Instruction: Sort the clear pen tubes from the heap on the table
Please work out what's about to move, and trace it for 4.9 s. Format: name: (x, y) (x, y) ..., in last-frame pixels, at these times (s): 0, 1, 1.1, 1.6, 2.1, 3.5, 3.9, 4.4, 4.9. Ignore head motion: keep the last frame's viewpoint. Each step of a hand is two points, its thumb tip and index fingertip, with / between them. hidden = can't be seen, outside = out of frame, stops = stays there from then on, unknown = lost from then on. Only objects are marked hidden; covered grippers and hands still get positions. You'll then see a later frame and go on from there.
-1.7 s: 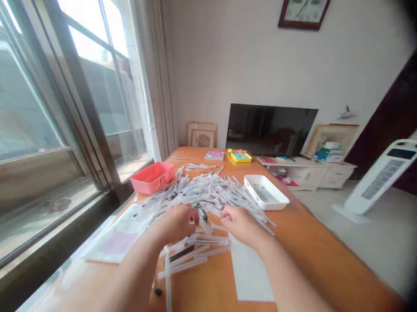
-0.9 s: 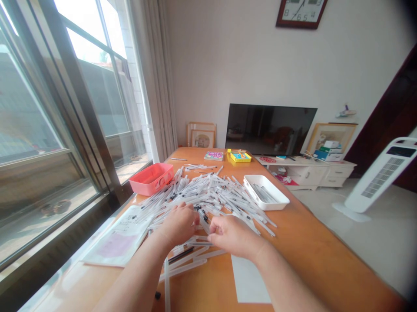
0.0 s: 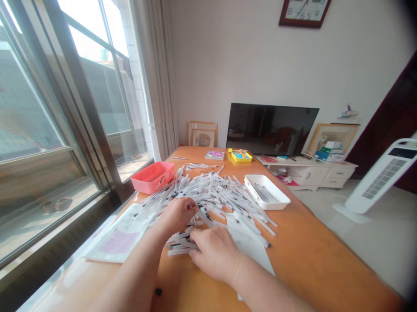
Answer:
black ink refill: hidden (181, 244) (181, 244) (181, 244) (181, 244) hidden (180, 245) (190, 251) (194, 245)
bunch of clear pen tubes: (184, 244) (204, 217) (201, 216) (199, 213) (199, 213) hidden hidden hidden hidden
left hand: (197, 209)/(196, 211) (202, 213)/(201, 208) (203, 209)/(202, 206) (180, 186)/(180, 190) (171, 182)/(172, 186) (205, 211)/(213, 207) (197, 199)/(198, 199) (197, 194)/(198, 196) (197, 193)/(197, 195)
right hand: (194, 251)/(195, 246) (215, 217)/(213, 212) (209, 223)/(206, 222) (158, 306)/(157, 295) (217, 206)/(214, 209) (214, 209)/(214, 213) (199, 237)/(193, 237) (200, 249)/(200, 246) (208, 258)/(202, 242)

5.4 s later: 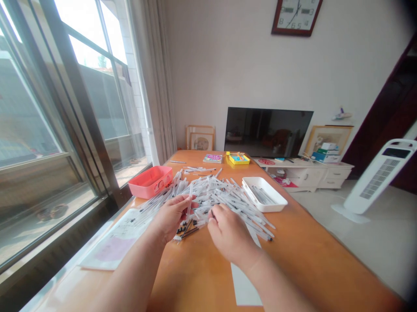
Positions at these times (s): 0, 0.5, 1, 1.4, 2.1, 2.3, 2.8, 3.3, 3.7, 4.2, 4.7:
clear pen tube: (190, 204) (207, 213) (208, 216) (209, 218) (207, 217) (206, 217) (199, 211) (189, 205) (187, 201) (185, 200) (185, 198)
black ink refill: (213, 222) (233, 196) (231, 199) (228, 203) (216, 206) hidden hidden hidden hidden hidden hidden
left hand: (195, 198)/(197, 199) (209, 213)/(212, 220) (210, 217)/(213, 223) (210, 219)/(212, 226) (207, 219)/(209, 226) (207, 219)/(210, 224) (202, 210)/(207, 214) (193, 202)/(197, 206) (189, 201)/(195, 203) stops
right hand: (215, 219)/(210, 221) (243, 191)/(245, 190) (238, 193)/(239, 191) (235, 194)/(236, 193) (223, 201)/(222, 197) (227, 198)/(230, 189) (232, 199)/(229, 196) (228, 206)/(224, 203) (212, 218)/(206, 218) (198, 224)/(195, 226) (190, 223)/(193, 224)

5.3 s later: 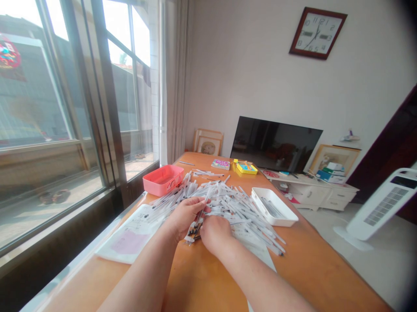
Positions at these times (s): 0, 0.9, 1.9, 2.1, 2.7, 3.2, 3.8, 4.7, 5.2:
clear pen tube: (205, 200) (206, 200) (230, 218) (234, 219) (235, 219) (235, 221) (238, 222) (235, 219) (236, 219)
left hand: (209, 201)/(211, 204) (210, 202)/(211, 203) (234, 222)/(236, 227) (235, 222)/(236, 229) (238, 223)/(239, 230) (236, 226)/(237, 231) (239, 227)/(240, 233) (235, 223)/(234, 230) (237, 223)/(235, 231)
right hand: (205, 226)/(205, 228) (210, 227)/(210, 228) (250, 208)/(248, 210) (251, 209)/(248, 211) (249, 211)/(246, 214) (248, 214)/(247, 218) (248, 210)/(256, 225) (251, 206)/(241, 210) (250, 205)/(245, 218)

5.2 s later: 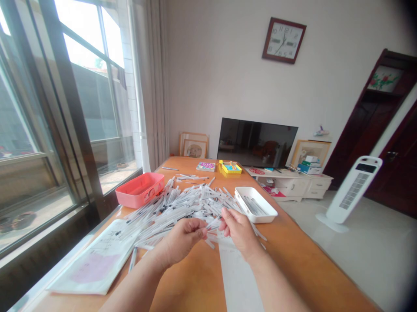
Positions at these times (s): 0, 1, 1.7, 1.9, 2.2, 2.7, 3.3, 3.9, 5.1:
clear pen tube: (211, 225) (211, 225) (213, 227) (213, 227) (213, 226) (215, 226) (229, 216) (229, 214) (208, 214)
left hand: (210, 231)/(210, 238) (210, 231)/(210, 236) (210, 229)/(206, 236) (210, 230)/(206, 234) (208, 223)/(205, 240) (208, 228)/(206, 234) (191, 226)/(194, 228) (195, 238)/(197, 239) (187, 210)/(185, 208)
right hand: (225, 209)/(221, 222) (221, 213)/(219, 222) (223, 211)/(223, 223) (222, 211)/(224, 223) (224, 210)/(224, 220) (222, 210)/(224, 221) (239, 204)/(239, 211) (241, 204)/(241, 211) (228, 210)/(228, 213)

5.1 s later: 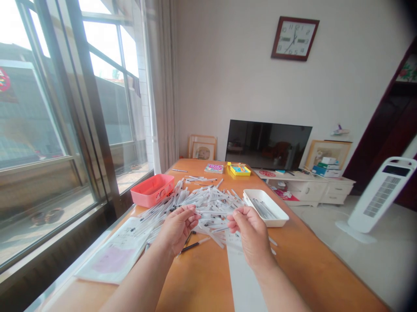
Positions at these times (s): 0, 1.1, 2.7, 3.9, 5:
clear pen tube: (216, 214) (209, 220) (247, 197) (253, 199) (266, 197)
left hand: (196, 209)/(194, 207) (203, 208)/(202, 210) (187, 202)/(186, 202) (195, 204)/(190, 199) (214, 220)/(214, 213)
right hand: (236, 211)/(235, 214) (216, 229)/(211, 224) (257, 207)/(257, 206) (270, 206)/(267, 206) (271, 182)/(269, 183)

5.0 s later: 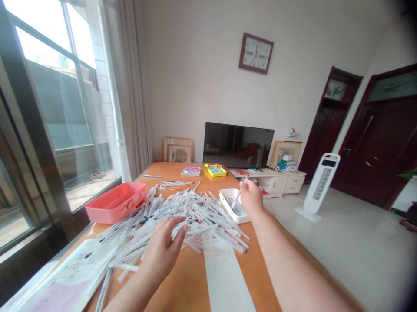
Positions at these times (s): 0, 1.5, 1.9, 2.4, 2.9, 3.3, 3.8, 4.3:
clear pen tube: (238, 197) hidden (241, 186) (239, 194) (234, 202) hidden hidden hidden

